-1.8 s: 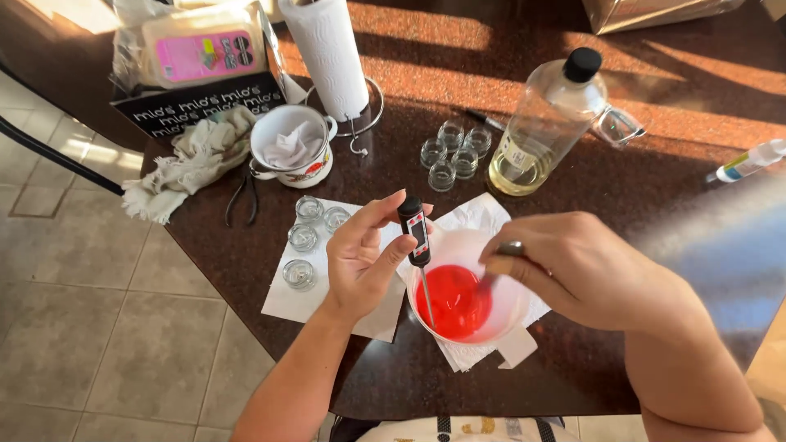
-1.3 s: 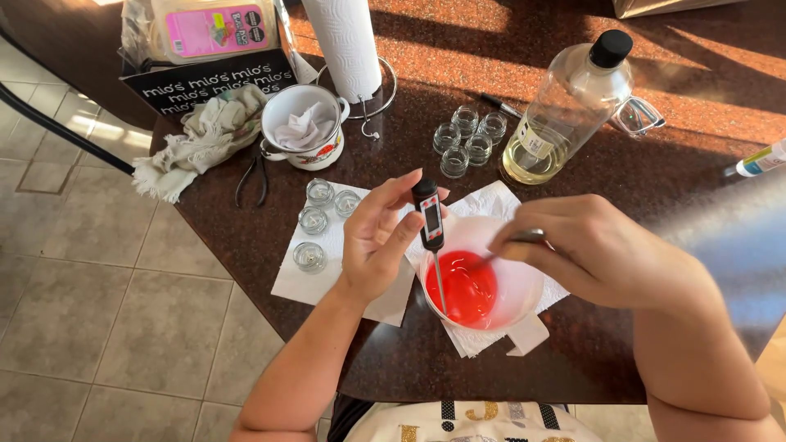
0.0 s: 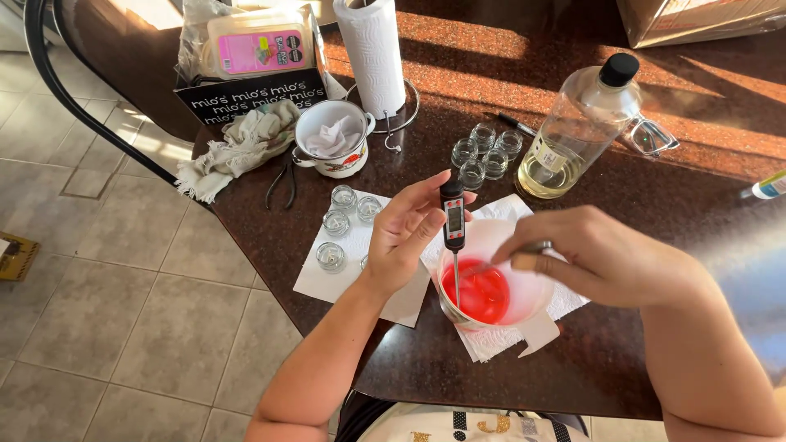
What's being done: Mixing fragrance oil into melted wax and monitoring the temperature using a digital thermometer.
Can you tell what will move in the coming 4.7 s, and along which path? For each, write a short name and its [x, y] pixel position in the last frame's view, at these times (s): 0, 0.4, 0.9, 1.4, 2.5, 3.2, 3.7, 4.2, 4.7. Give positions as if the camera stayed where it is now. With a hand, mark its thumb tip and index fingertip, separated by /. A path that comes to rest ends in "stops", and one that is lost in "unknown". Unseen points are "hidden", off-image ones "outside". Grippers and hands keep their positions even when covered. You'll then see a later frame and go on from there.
black digital probe thermometer: [454, 226] [454, 225] [453, 224] [454, 225] [456, 227] [459, 231] [461, 231] [469, 249] [488, 254]
metal table knife: [497, 260] [500, 256] [526, 276] [542, 252] [541, 260] [525, 281] [532, 253] [517, 260] [508, 280]
left hand: [442, 216]/[449, 176] [439, 215]/[446, 176] [439, 215]/[443, 175] [441, 217]/[446, 180] [443, 216]/[449, 179] [449, 219]/[455, 185] [449, 219]/[456, 185] [454, 242]/[464, 209] [465, 254]/[495, 213]
right hand: [517, 264]/[495, 264] [517, 259]/[494, 259] [539, 273]/[518, 281] [551, 250]/[529, 255] [544, 253]/[521, 263] [532, 276]/[519, 282] [538, 249]/[520, 253] [511, 247]/[513, 247] [485, 257]/[497, 250]

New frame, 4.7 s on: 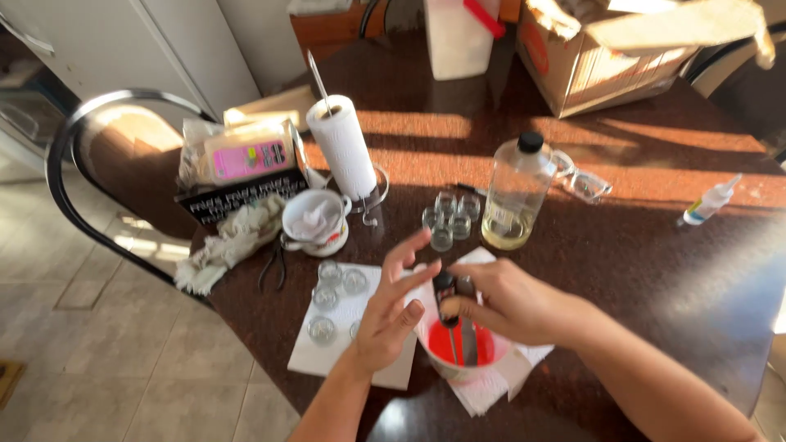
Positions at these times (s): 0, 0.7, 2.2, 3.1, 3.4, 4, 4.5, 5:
black digital probe thermometer: [447, 304] [503, 326] [505, 360] [528, 345] [507, 372] [526, 367] [540, 348] [529, 362]
metal table knife: [468, 325] [505, 340] [494, 356] [508, 342] [494, 371] [513, 364] [520, 350] [512, 360]
white plastic tub with red wax: [464, 340] [468, 332] [462, 312] [476, 337] stops
left hand: [419, 305]/[439, 268] [477, 386]/[408, 285] [473, 336]/[417, 286] [483, 362]/[428, 304] [485, 367]/[426, 303] [490, 371]/[427, 305] [484, 365]/[425, 305] [481, 364]/[427, 305]
right hand: [444, 308]/[456, 300] [504, 339]/[494, 310] [509, 372]/[516, 345] [537, 360]/[542, 332] [510, 386]/[518, 358] [525, 370]/[537, 349] [546, 357]/[552, 336] [530, 374]/[538, 348]

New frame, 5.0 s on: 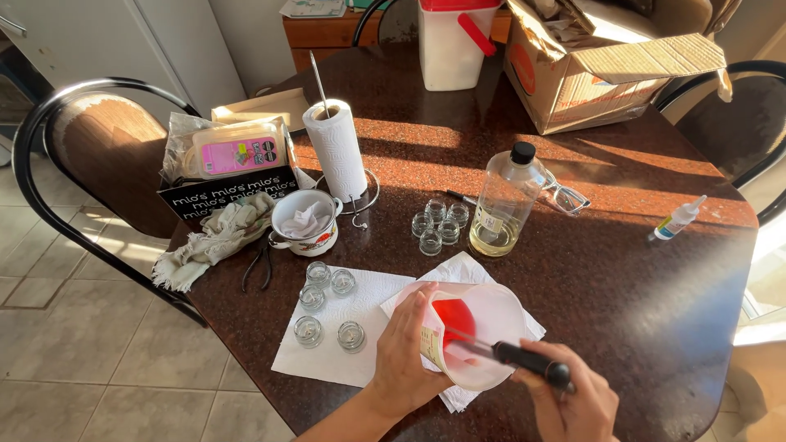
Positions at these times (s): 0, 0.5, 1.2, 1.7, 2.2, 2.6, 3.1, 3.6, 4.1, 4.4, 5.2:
black digital probe thermometer: [517, 357] [500, 374] [505, 369] [498, 373] [511, 362] [511, 359] [505, 365] [508, 369] [500, 372] [515, 352] [509, 354]
metal table knife: [501, 356] [491, 373] [494, 369] [489, 373] [496, 360] [495, 361] [491, 365] [492, 367] [491, 372] [501, 350] [496, 355]
right hand: [518, 369]/[526, 345] [502, 384]/[509, 360] [509, 383]/[516, 354] [504, 387]/[510, 360] [516, 375]/[522, 348] [518, 373]/[522, 346] [508, 378]/[515, 351] [518, 377]/[517, 353] [510, 379]/[509, 356] [518, 366]/[525, 339] [518, 366]/[519, 340]

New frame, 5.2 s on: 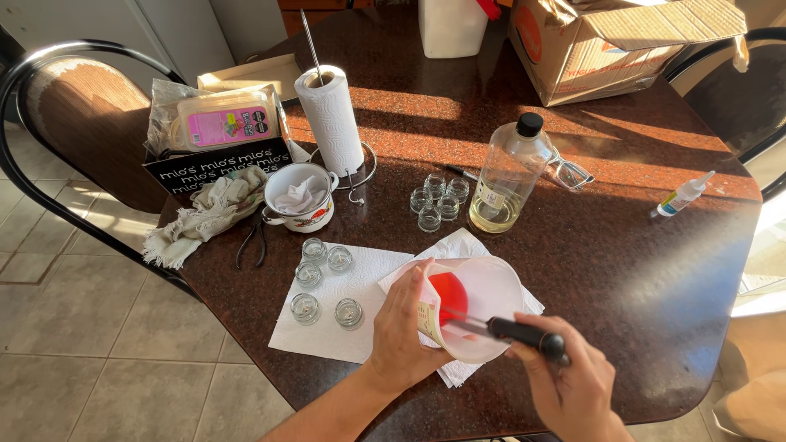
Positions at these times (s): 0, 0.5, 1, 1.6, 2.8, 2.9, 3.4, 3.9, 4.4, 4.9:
black digital probe thermometer: [512, 333] [457, 296] [460, 254] [474, 242] [467, 296] [469, 296] [471, 303] [476, 288] [480, 283] [466, 301]
metal table knife: [499, 334] [470, 305] [470, 270] [479, 274] [460, 303] [461, 303] [467, 311] [467, 289] [470, 291] [463, 310]
white plastic tub with red wax: [467, 308] [455, 293] [453, 291] [451, 285] [431, 276] [431, 277] [436, 280] [439, 283] stops
left hand: [473, 338]/[419, 273] [474, 343]/[400, 252] [473, 341]/[399, 250] [468, 339]/[387, 249] [435, 296]/[385, 259] [437, 297]/[388, 258] [449, 306]/[397, 261] [456, 303]/[401, 255] [457, 304]/[403, 256] [455, 309]/[401, 264]
right hand: [521, 345]/[523, 319] [464, 309]/[461, 297] [463, 260]/[468, 257] [479, 231]/[476, 252] [473, 309]/[472, 283] [476, 309]/[475, 283] [478, 317]/[478, 290] [482, 295]/[475, 272] [491, 290]/[486, 268] [471, 316]/[468, 287]

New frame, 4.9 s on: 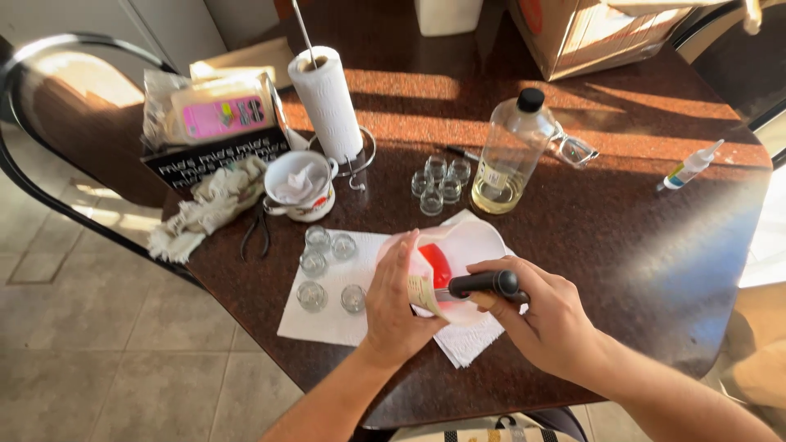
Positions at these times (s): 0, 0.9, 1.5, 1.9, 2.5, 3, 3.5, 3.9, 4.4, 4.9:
black digital probe thermometer: [472, 284] [484, 265] [485, 273] [469, 243] [451, 242] [428, 239] [431, 242] [430, 239] [425, 236] [439, 239]
metal table knife: [469, 293] [479, 279] [475, 287] [476, 269] [470, 259] [477, 254] [487, 242] [480, 235] [480, 253] [486, 243]
white plastic tub with red wax: [447, 270] [449, 272] [449, 274] [461, 270] stops
left hand: [461, 292]/[405, 250] [464, 298]/[409, 250] [464, 304]/[403, 250] [473, 328]/[408, 229] [461, 224]/[456, 199] [427, 210]/[430, 188] [430, 219]/[436, 194] [428, 216]/[433, 192] [423, 215]/[427, 190] [434, 219]/[440, 191]
right hand: [477, 299]/[474, 270] [489, 278]/[488, 255] [490, 288]/[490, 262] [473, 243]/[479, 242] [469, 241]/[472, 249] [477, 226]/[479, 238] [491, 211]/[495, 220] [483, 210]/[487, 225] [480, 227]/[485, 245] [482, 226]/[487, 231]

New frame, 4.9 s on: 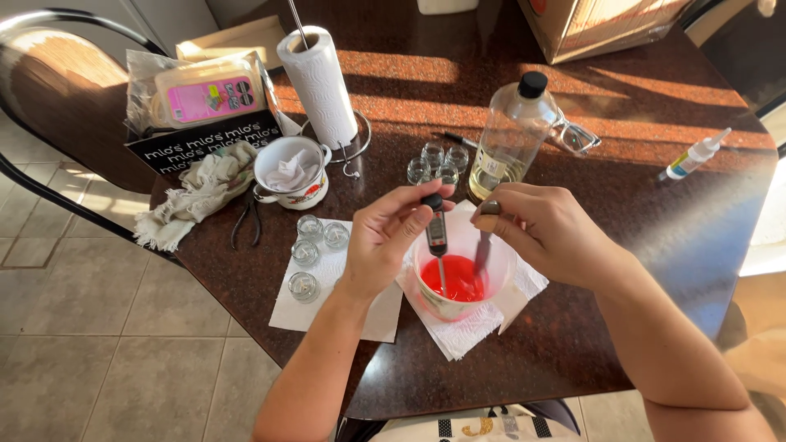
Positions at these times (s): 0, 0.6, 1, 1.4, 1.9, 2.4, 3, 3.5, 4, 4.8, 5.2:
metal table knife: [485, 238] [489, 260] [498, 257] [502, 262] [495, 251] [490, 247] [494, 251] [498, 269] [494, 251] [489, 261] [497, 274]
right hand: [482, 220]/[487, 225] [494, 259]/[476, 268] [503, 257]/[488, 263] [509, 266]/[490, 276] [500, 251]/[486, 256] [495, 250]/[483, 256] [499, 245]/[490, 252] [496, 263]/[492, 268] [496, 243]/[487, 250] [492, 258]/[481, 262] [495, 271]/[486, 274]

